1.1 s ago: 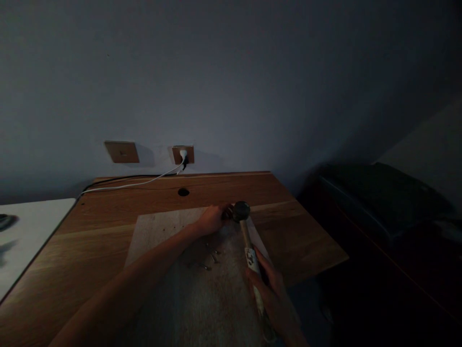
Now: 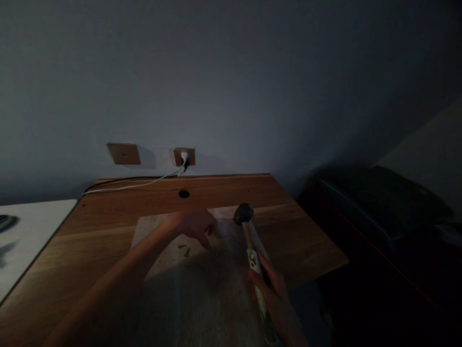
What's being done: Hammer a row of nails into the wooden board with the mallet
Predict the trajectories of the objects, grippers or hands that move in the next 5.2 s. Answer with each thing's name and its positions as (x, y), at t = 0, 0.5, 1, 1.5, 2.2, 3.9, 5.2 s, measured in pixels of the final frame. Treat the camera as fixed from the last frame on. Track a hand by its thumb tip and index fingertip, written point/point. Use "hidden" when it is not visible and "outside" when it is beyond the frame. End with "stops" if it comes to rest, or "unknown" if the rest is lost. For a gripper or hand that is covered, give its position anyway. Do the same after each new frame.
mallet with wooden handle: (250, 252) (250, 251) (250, 251) (249, 244) (243, 247) (239, 251) (239, 251)
left hand: (209, 249)/(209, 237) (207, 249)/(208, 245) (216, 220)/(223, 220) (221, 222)/(225, 220) (216, 223)/(225, 216) (218, 223)/(226, 208) (217, 223)/(226, 209)
right hand: (253, 269)/(254, 252) (253, 269)/(254, 252) (252, 268)/(253, 251) (249, 260)/(251, 243) (244, 262)/(245, 244) (240, 269)/(241, 248) (240, 270)/(240, 248)

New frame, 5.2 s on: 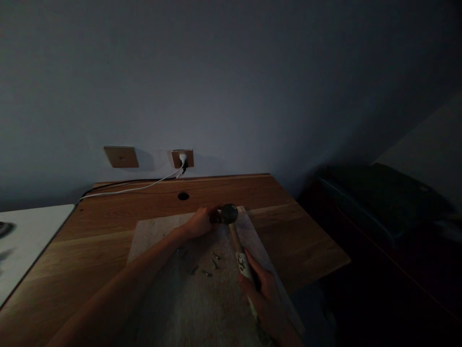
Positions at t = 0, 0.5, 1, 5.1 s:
mallet with wooden handle: (240, 254) (239, 254) (241, 253) (232, 258)
left hand: (217, 225)/(226, 211) (217, 225)/(225, 212) (210, 228)/(215, 224) (193, 227)/(198, 227)

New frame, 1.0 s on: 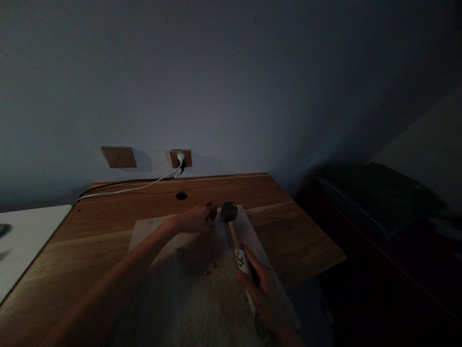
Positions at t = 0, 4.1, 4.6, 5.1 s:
mallet with wooden handle: (239, 251) (230, 256) stops
left hand: (208, 227)/(213, 222) (191, 226)/(196, 226) (192, 226)/(200, 228) (195, 226)/(204, 228)
right hand: (240, 268)/(240, 247) (234, 276)/(232, 253) unknown

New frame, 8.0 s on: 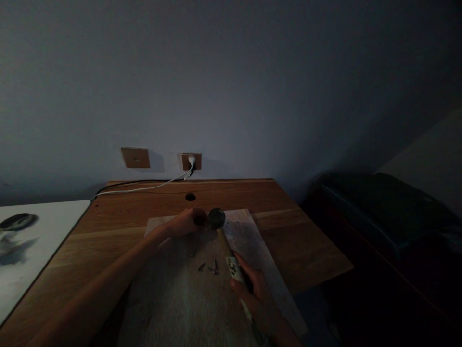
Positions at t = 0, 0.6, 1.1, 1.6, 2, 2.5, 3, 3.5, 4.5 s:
mallet with wooden handle: (230, 256) (230, 257) (229, 257) (229, 257) (229, 257) (225, 251) (219, 259) (220, 259) (225, 255)
left hand: (202, 229)/(205, 225) (191, 255)/(191, 253) (189, 227)/(197, 229) (193, 226)/(197, 232) (193, 227)/(200, 231) (195, 229)/(200, 226) (197, 230)/(199, 227) (195, 230)/(201, 226) (193, 245)/(191, 243)
right hand: (231, 279)/(230, 252) (232, 277)/(232, 253) (231, 279)/(230, 254) (231, 278)/(230, 254) (232, 278)/(230, 253) (226, 271)/(223, 249) (220, 282)/(219, 254) (221, 281)/(220, 254) (226, 276)/(226, 253)

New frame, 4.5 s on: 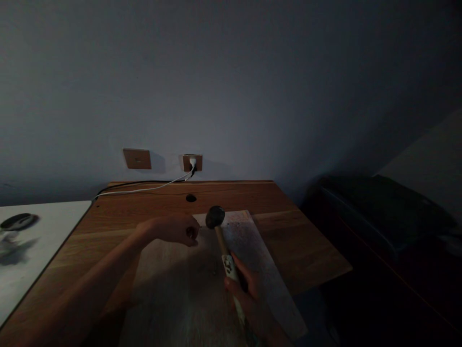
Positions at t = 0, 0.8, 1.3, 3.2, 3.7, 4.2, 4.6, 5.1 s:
mallet with wooden handle: (226, 255) (224, 257) (224, 257) (212, 261) (212, 261) (211, 261) (216, 258) (211, 263)
left hand: (195, 245)/(192, 243) (179, 229)/(185, 231) (185, 229)/(191, 234) unknown
right hand: (227, 277)/(227, 254) (226, 280)/(226, 256) (225, 280)/(225, 255) (212, 284)/(214, 256) unknown

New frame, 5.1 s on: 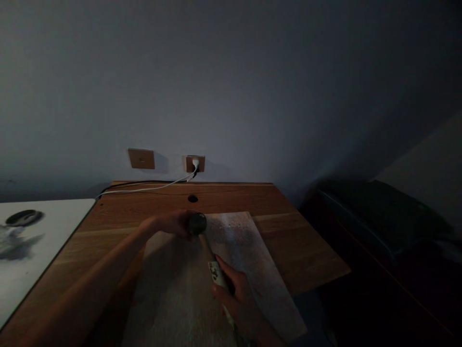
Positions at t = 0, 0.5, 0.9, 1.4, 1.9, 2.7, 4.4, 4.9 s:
mallet with wooden handle: (212, 262) (242, 251) (239, 252) (238, 251) (236, 251) (236, 252) (207, 262) (207, 263)
small metal nail: hidden (216, 266) (209, 248) (200, 228) (189, 221) (188, 220) (182, 226) hidden
left hand: (191, 242)/(200, 227) (208, 267)/(214, 256) (213, 270)/(212, 269) (191, 239)/(195, 238) (181, 228)/(187, 230) (177, 226)/(182, 228) (182, 234)/(188, 228) unknown
right hand: (212, 287)/(212, 257) (236, 262)/(235, 250) (234, 265)/(232, 255) (233, 264)/(233, 252) (232, 265)/(232, 250) (232, 266)/(233, 250) (206, 283)/(204, 253) (206, 285)/(204, 254)

